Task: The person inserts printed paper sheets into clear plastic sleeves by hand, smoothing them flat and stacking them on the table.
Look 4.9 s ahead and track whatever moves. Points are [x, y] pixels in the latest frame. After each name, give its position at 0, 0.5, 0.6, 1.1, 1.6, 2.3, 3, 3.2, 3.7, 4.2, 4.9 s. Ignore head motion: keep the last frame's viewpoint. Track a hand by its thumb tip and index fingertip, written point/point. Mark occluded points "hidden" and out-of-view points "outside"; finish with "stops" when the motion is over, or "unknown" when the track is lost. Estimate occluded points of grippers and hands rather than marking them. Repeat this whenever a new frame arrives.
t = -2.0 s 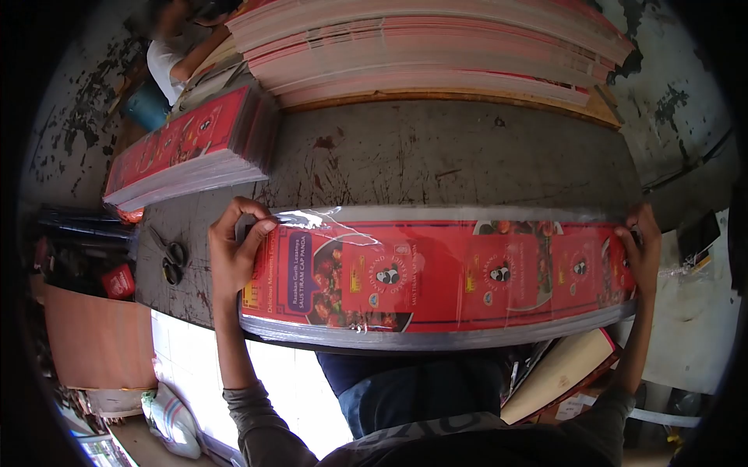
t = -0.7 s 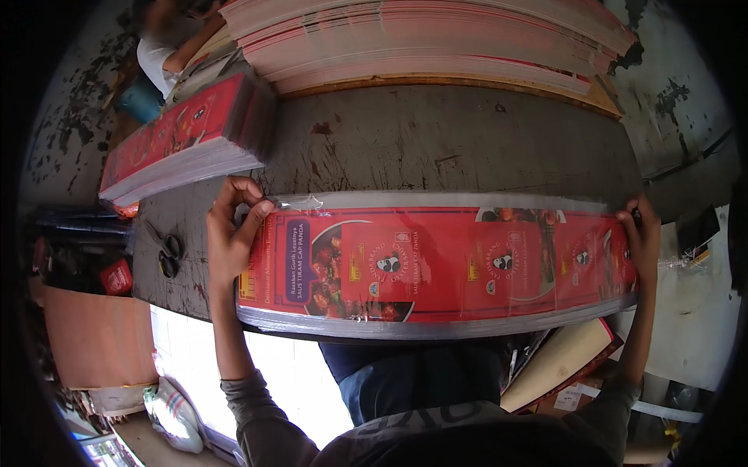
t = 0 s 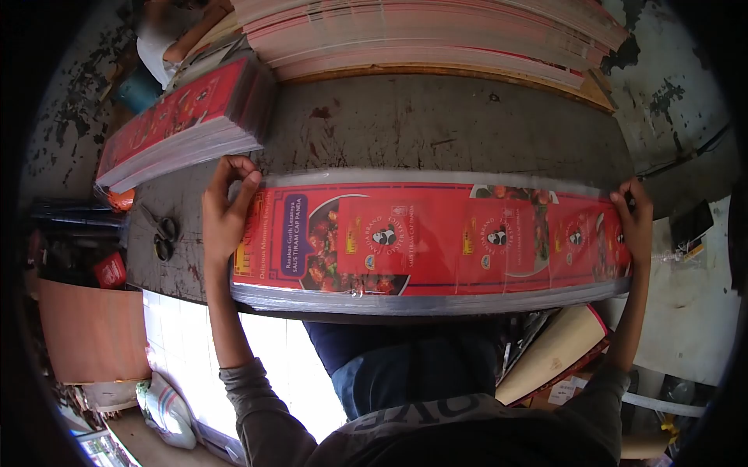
red printed sheet in clear plastic sleeve: [444, 239] [443, 240] [442, 240] [445, 238] [444, 241] [441, 239] [449, 236] [446, 239] [447, 252] [454, 248] [491, 246]
left hand: [254, 173]/[251, 172] [251, 172]/[252, 173] [247, 171]/[247, 172] [248, 263]/[250, 238] [226, 258]/[226, 245] [184, 285]/[197, 241] [297, 275]/[339, 219] [303, 266]/[362, 217] [312, 283]/[351, 246] [289, 276]/[352, 221] [290, 262]/[357, 218]

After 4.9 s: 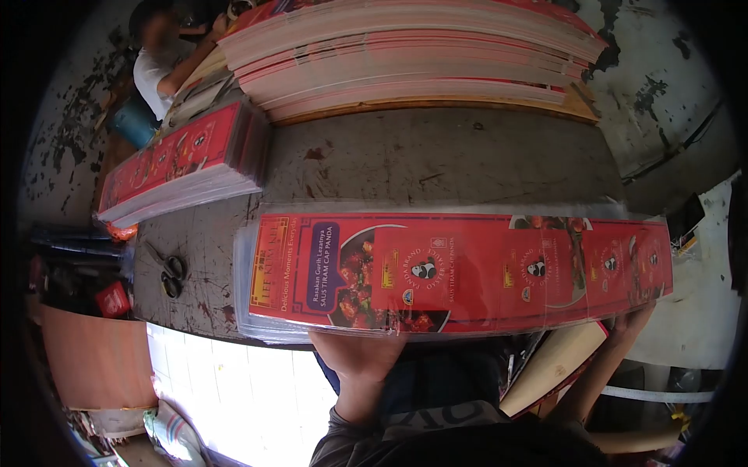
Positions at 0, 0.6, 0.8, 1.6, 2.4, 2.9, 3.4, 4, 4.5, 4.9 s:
red printed sheet in clear plastic sleeve: [482, 272] [454, 104] [441, 137] [429, 134] [423, 136] stops
left hand: [298, 300]/[356, 258] [153, 161]/[176, 130] [146, 164]/[160, 134] [400, 277]/[392, 223] [445, 261]/[450, 210] [446, 293]/[472, 243] [438, 286]/[448, 243] [435, 270]/[419, 236] [450, 263]/[440, 258] [439, 283]/[447, 266]
right hand: [656, 284]/[648, 272] [643, 149]/[633, 133] [606, 151]/[605, 146] [577, 179]/[573, 160] [506, 7]/outside [501, 8]/[509, 1] [499, 7]/outside [484, 20]/outside stops

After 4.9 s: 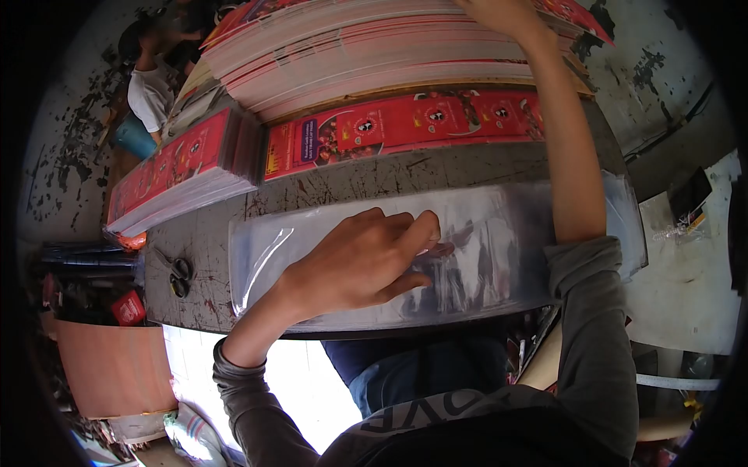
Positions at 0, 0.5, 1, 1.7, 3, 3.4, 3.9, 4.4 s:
red printed paper sheet: hidden hidden outside [368, 52] [381, 223] stops
clear plastic sleeve: [439, 251] [440, 250] [443, 251] [392, 302] stops
left hand: [417, 262]/[421, 243] [407, 267]/[413, 243] [351, 257]/[336, 201] [339, 265]/[328, 227] [207, 268]/[234, 228] stops
right hand: outside outside outside [508, 64]/[473, 30] [367, 347]/[371, 255] [441, 323]/[445, 231] [584, 246]/[616, 210] [518, 280]/[579, 208]

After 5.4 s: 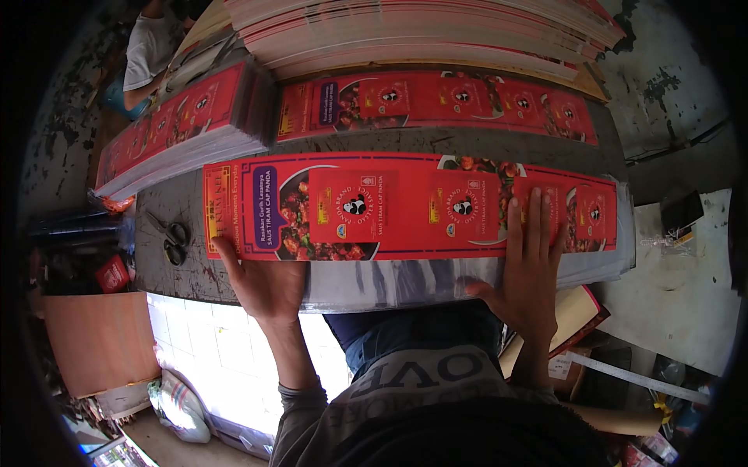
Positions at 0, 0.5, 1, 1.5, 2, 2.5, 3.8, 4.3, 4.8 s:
red printed paper sheet: [411, 205] [415, 211] [407, 285] [416, 305] [420, 293] [433, 153] [317, 157] [443, 142] [445, 149]
clear plastic sleeve: [421, 281] [421, 281] [421, 281] [421, 281] [421, 281] [421, 281] [451, 251] [445, 245] [442, 244]
right hand: [459, 288]/[518, 203] [507, 269]/[562, 189] [546, 279]/[589, 265] [534, 325]/[546, 320] [542, 320]/[554, 306] [552, 176]/[573, 153] [309, 129]/[342, 105] [530, 129]/[550, 136] [530, 130]/[550, 136]

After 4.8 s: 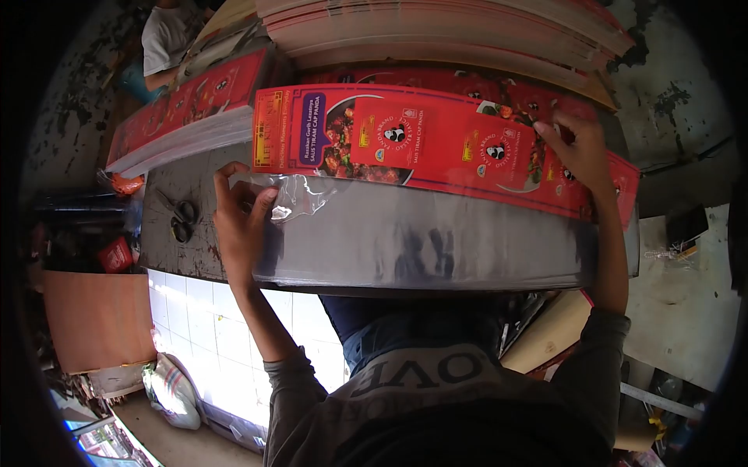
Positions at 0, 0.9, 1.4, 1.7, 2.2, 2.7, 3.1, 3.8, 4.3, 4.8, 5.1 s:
red printed paper sheet: [451, 141] [453, 141] [454, 144] [454, 144] [456, 148] [454, 152] [452, 156] [448, 188] [451, 189] stops
left hand: [272, 186]/[247, 169] [249, 183]/[244, 166] [248, 182]/[245, 166] [248, 182]/[246, 167] [248, 182]/[247, 168] [249, 183]/[249, 169] [248, 182]/[250, 169] [248, 181]/[251, 170] [318, 194]/[300, 153] [305, 179]/[297, 146] [299, 176]/[293, 145]
right hand: [535, 126]/[555, 134] [544, 128]/[559, 132] [543, 130]/[561, 134] [544, 131]/[562, 135] [546, 134]/[562, 136] [543, 135]/[561, 139] [536, 138]/[550, 138] [530, 155]/[542, 154] [600, 199]/[608, 173] [599, 189]/[609, 163] [599, 189]/[609, 163]

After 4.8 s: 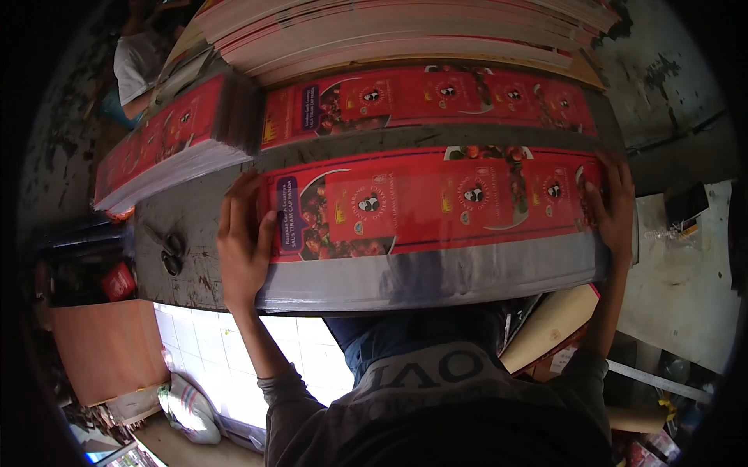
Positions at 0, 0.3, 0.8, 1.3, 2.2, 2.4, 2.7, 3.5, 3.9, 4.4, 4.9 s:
red printed paper sheet: [425, 197] [426, 199] [424, 205] [424, 209] [425, 221] stops
left hand: [273, 209]/[261, 176] [266, 207]/[257, 175] [262, 207]/[256, 181] [264, 207]/[258, 187] [255, 205]/[253, 190] [259, 209]/[256, 192] [260, 211]/[257, 193] [261, 217]/[252, 196] [263, 218]/[251, 197] [260, 223]/[250, 207] [258, 216]/[252, 197]
right hand: [590, 181]/[600, 151] [591, 181]/[600, 151] [591, 181]/[599, 156] [591, 180]/[601, 159] [585, 185]/[604, 169] [586, 187]/[604, 173] [590, 185]/[604, 177] [589, 187]/[607, 178] [601, 185]/[610, 190] [601, 184]/[608, 181] [592, 190]/[610, 188]

